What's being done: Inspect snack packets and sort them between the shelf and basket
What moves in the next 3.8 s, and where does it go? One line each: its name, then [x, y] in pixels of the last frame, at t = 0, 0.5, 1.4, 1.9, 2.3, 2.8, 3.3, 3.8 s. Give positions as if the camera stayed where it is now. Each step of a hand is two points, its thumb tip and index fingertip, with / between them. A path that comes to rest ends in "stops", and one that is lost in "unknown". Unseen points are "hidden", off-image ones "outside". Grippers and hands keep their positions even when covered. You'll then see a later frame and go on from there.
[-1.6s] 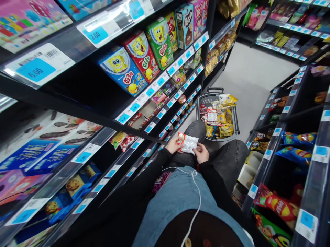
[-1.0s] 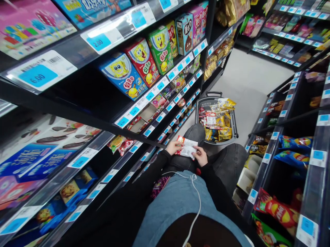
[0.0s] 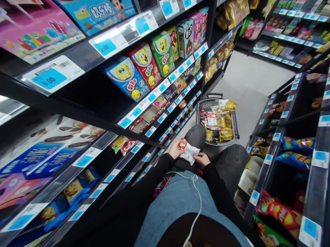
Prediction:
red and white candy packet: [189, 151] [192, 153] [194, 152] [199, 149] [200, 150] [201, 152] [202, 148] [204, 152]
left hand: [186, 152]/[185, 143] [191, 157]/[191, 150] [192, 154]/[192, 149] [199, 153]/[197, 143] [197, 150]/[196, 145] [189, 154]/[188, 153] [193, 142]/[193, 129] [198, 150]/[197, 147]
right hand: [193, 155]/[196, 156] [197, 156]/[196, 150] [202, 157]/[199, 152] [206, 154]/[206, 147] [213, 156]/[208, 151] [223, 172]/[217, 171] [221, 156]/[224, 143] [220, 160]/[217, 157]

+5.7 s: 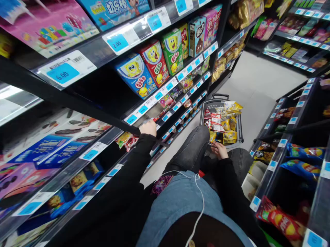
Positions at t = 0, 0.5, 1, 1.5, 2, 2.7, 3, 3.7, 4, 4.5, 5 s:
red and white candy packet: hidden [193, 135] [208, 149] [210, 150] [211, 154] [200, 150] [207, 150] [213, 155] [215, 156] [213, 152] [213, 149]
left hand: [151, 123]/[151, 123] [184, 130]/[186, 121] [187, 138]/[203, 132] [206, 151]/[207, 141] [205, 155]/[206, 153] [195, 150]/[193, 149] [201, 150]/[198, 148] [210, 160]/[212, 155] [212, 159]/[213, 157] [214, 158]/[209, 157] [211, 151]/[205, 137]
right hand: [213, 141]/[213, 142] [209, 146]/[209, 134] [227, 155]/[227, 157] [231, 160]/[227, 150] [221, 162]/[226, 161] [231, 162]/[232, 154] [218, 161]/[232, 149] [221, 161]/[221, 160] [223, 161]/[221, 161] [220, 158]/[222, 165] [225, 156]/[231, 145]

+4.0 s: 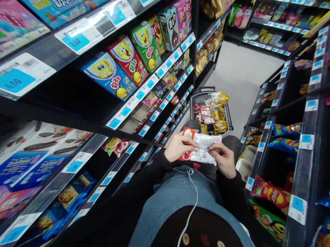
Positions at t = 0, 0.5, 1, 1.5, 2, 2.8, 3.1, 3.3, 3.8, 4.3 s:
red and white candy packet: [201, 147] [199, 144] [198, 141] [201, 141] [204, 142] stops
left hand: [198, 150]/[199, 148] [199, 149]/[195, 149] [195, 142]/[190, 130] [190, 141]/[194, 137] [184, 132]/[196, 134] [190, 143]/[194, 137] [191, 147]/[190, 122] [195, 151]/[188, 118] [196, 143]/[195, 144] [192, 137]/[186, 127]
right hand: [209, 150]/[208, 150] [205, 148]/[209, 154] [209, 145]/[215, 134] [221, 142]/[221, 143] [226, 142]/[223, 141] [223, 150]/[227, 135] [226, 152]/[233, 136] [226, 151]/[225, 148] [226, 150]/[223, 151] [225, 143]/[234, 142]

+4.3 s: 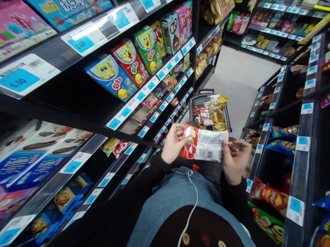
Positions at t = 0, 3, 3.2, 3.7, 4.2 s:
red and white candy packet: [204, 144] [207, 116] stops
red and white candy packet: hidden hidden hidden [169, 132] [185, 151]
right hand: [224, 144]/[233, 143] [222, 152]/[217, 149] [222, 152]/[217, 149] [207, 146]/[200, 144] [194, 149]/[193, 150]

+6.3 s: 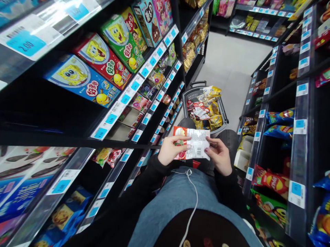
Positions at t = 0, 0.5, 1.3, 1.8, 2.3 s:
left hand: [191, 146]/[191, 139] [189, 145]/[188, 146] [189, 146]/[196, 145] [192, 142]/[189, 143] [187, 139]/[185, 141]
right hand: [205, 149]/[208, 140] [202, 148]/[205, 149] [204, 147]/[201, 148] [199, 144]/[208, 139] [202, 143]/[205, 142]

